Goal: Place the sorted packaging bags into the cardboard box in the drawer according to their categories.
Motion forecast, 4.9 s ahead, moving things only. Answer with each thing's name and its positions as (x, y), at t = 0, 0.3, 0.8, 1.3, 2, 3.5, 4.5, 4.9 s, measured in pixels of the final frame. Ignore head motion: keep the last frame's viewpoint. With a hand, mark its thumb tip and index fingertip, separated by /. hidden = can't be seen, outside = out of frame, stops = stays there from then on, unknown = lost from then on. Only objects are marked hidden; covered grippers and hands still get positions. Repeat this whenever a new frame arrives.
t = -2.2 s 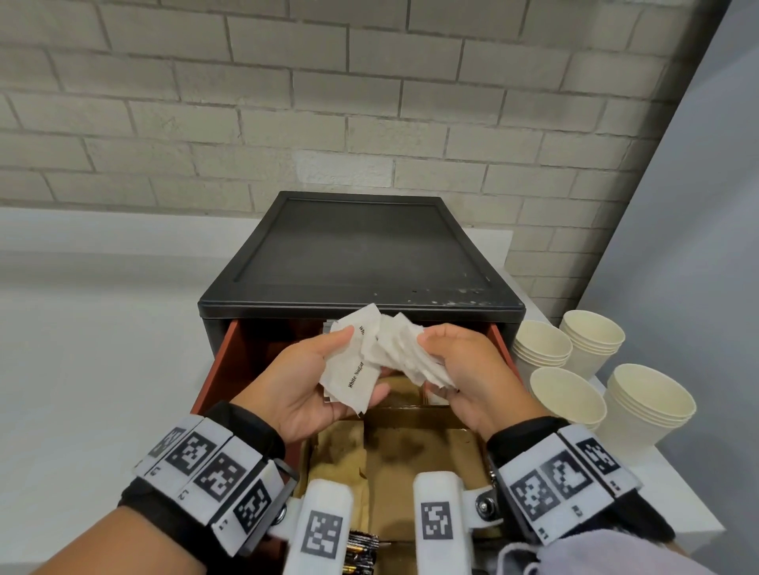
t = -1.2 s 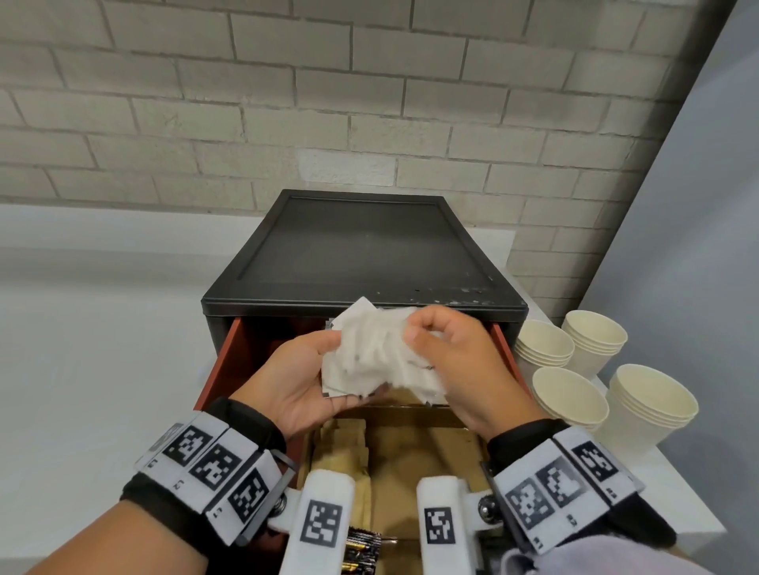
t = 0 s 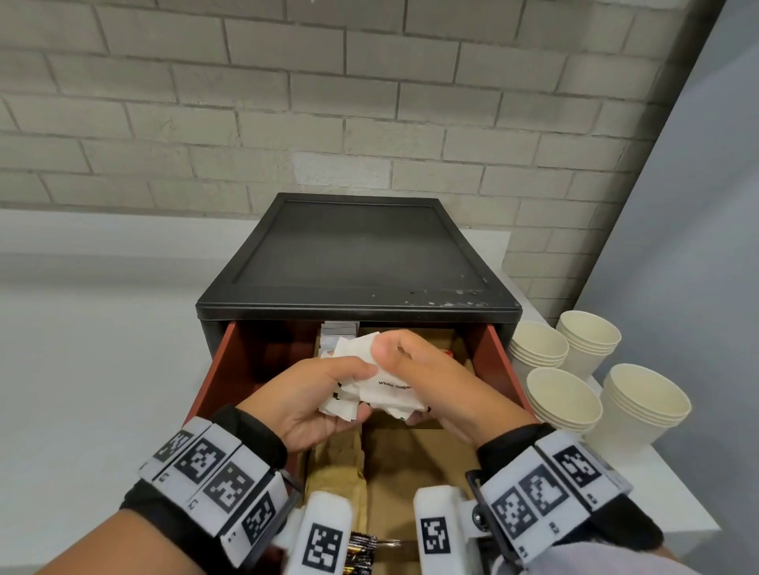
bunch of white sugar packets: (371, 379) (363, 391) (362, 395) (374, 363) (377, 352) (382, 387) (383, 392) (383, 412)
left hand: (381, 375)/(383, 361) (375, 363)/(386, 375) (368, 365)/(387, 386) (354, 344)/(379, 357) (355, 361)/(368, 360) (368, 344)/(414, 369) (380, 331)/(408, 353) (403, 402)/(409, 416)
right hand: (357, 347)/(365, 341) (361, 432)/(361, 366) (358, 434)/(358, 371) (383, 374)/(383, 326) (390, 353)/(396, 311) (367, 389)/(356, 361) (362, 416)/(368, 337) (389, 460)/(384, 390)

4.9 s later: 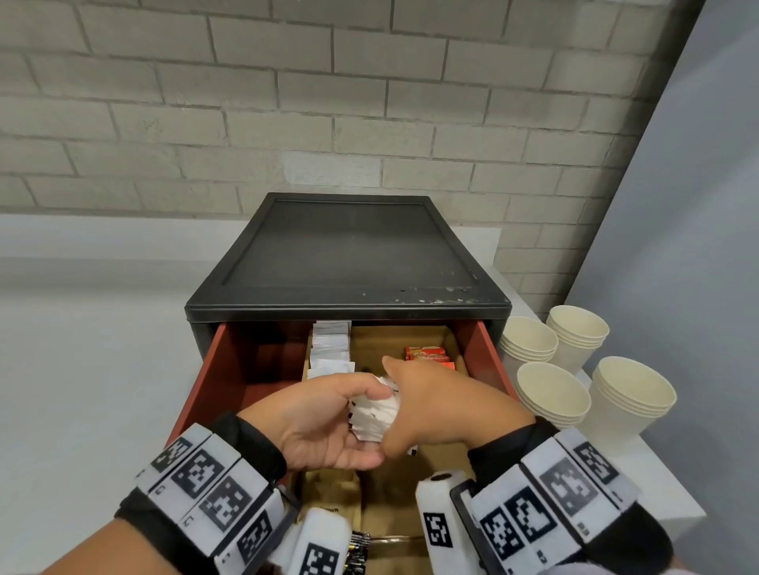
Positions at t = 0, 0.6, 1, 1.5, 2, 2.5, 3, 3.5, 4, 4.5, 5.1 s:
bunch of white sugar packets: (375, 410) (381, 425) hidden hidden (560, 505) (501, 483) (523, 497) (525, 499) (506, 486) (512, 494) (532, 508)
left hand: (395, 400)/(401, 413) (413, 390)/(430, 401) (484, 396)/(502, 409) (564, 497)/(549, 439) (470, 465)/(444, 421) (426, 460)/(411, 435) (442, 456)/(441, 433) (432, 494)/(436, 485) (423, 469)/(408, 451) (429, 453)/(423, 431) (410, 449)/(436, 437)
right hand: (381, 458)/(376, 389) (398, 446)/(395, 383) (456, 423)/(442, 356) (538, 509)/(498, 361) (526, 493)/(513, 402) (531, 492)/(519, 400) stops

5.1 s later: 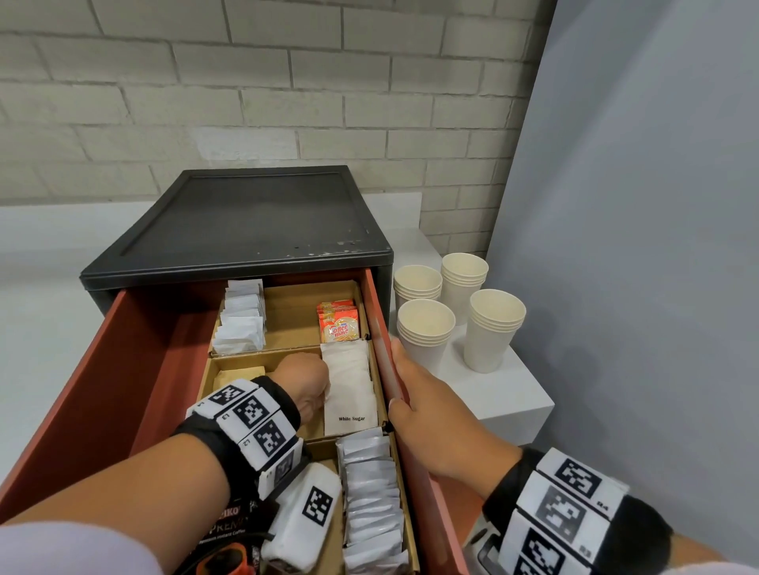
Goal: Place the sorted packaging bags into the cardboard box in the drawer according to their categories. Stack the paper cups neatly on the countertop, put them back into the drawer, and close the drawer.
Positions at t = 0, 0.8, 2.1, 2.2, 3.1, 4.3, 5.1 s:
bunch of white sugar packets: (349, 387) (349, 387) (292, 374) stops
divided cardboard box: (292, 403) (292, 404) (257, 404) (241, 406) (221, 403) (225, 391) (225, 391)
stack of white paper cups: (425, 332) (425, 332) (425, 332) (425, 332) (425, 332) (320, 279) (340, 306)
stack of white paper cups: (492, 330) (492, 330) (492, 330) (492, 330) (492, 330) (492, 330) (474, 329)
left hand: (314, 384)/(332, 369) (339, 353)/(343, 354) (281, 331)/(279, 341) (272, 335)/(267, 340) (267, 323)/(255, 328) (344, 288)/(326, 243) (332, 324)/(307, 288)
right hand: (388, 393)/(388, 328) (387, 392)/(389, 326) (390, 395)/(384, 328) (389, 395)/(385, 329) (439, 359)/(443, 345) (508, 314)/(547, 277) (452, 346)/(477, 310)

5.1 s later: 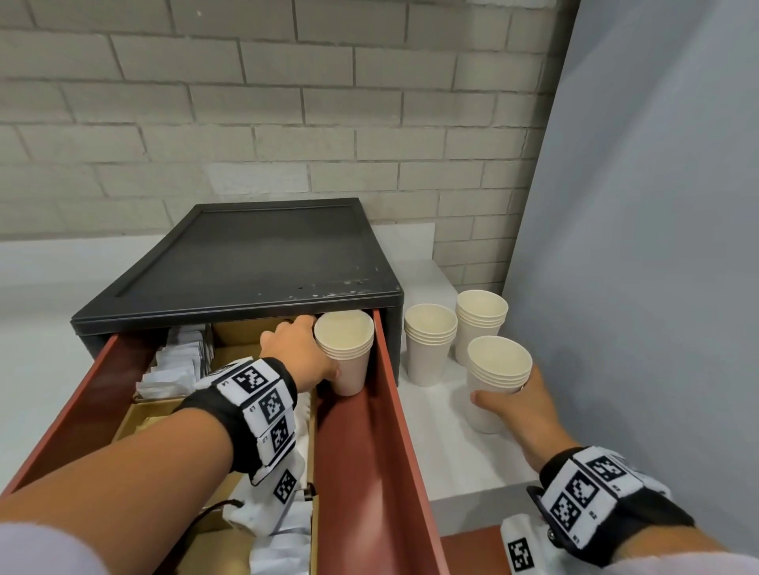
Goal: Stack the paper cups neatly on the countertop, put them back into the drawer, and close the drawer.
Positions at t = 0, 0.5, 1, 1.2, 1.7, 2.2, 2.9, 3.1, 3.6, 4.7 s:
stack of white paper cups: (345, 351) (345, 328) stops
stack of white paper cups: (495, 382) (433, 325) (333, 375) (348, 399) (348, 389) (328, 402) stops
stack of white paper cups: (428, 343) (428, 343) (428, 343) (422, 341) (416, 354) (422, 317) (331, 372) (334, 375) (314, 343) (355, 480)
stack of white paper cups: (478, 321) (478, 321) (478, 321) (478, 321) (478, 321) (479, 324) (480, 327) (473, 326) (471, 331) (459, 368)
left hand: (338, 369)/(312, 329) (410, 377)/(395, 336) (362, 413)/(362, 331) (362, 434)/(359, 360) (343, 420)/(338, 351) (386, 342)/(368, 284) (352, 417)/(371, 343) (359, 424)/(369, 341) (356, 371)/(351, 304) (363, 509)/(339, 344)
right hand: (470, 396)/(497, 354) (412, 363)/(413, 289) (437, 374)/(455, 348) (418, 367)/(438, 332) (404, 375)/(416, 336) (422, 343)/(421, 284) (459, 347)/(487, 321) (443, 338)/(476, 312) (447, 338)/(469, 309) (433, 401)/(431, 303)

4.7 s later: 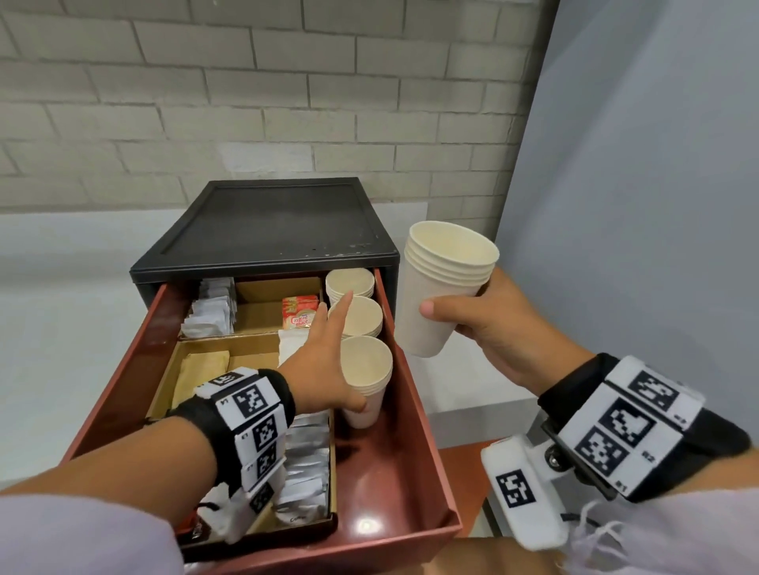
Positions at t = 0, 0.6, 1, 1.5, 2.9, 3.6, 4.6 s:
stack of white paper cups: (364, 379) (361, 369) (359, 363) (359, 363) (359, 363) (359, 363) hidden
stack of white paper cups: (439, 287) (367, 358) (392, 424) (381, 430) (381, 336) stops
red plastic drawer: (267, 397) (267, 397) (267, 397) (267, 397) (288, 407) (298, 382) (307, 361)
left hand: (369, 408)/(349, 290) (370, 413)/(390, 331) (372, 466)/(387, 380) (339, 465)/(359, 356) outside/(117, 415) (201, 492)/(141, 359) (231, 348)/(181, 254)
right hand: (421, 309)/(422, 249) (394, 386)/(372, 343) (406, 387)/(392, 387) (429, 408)/(394, 390) (364, 560)/(403, 419) (369, 443)/(395, 358) (352, 337)/(363, 244)

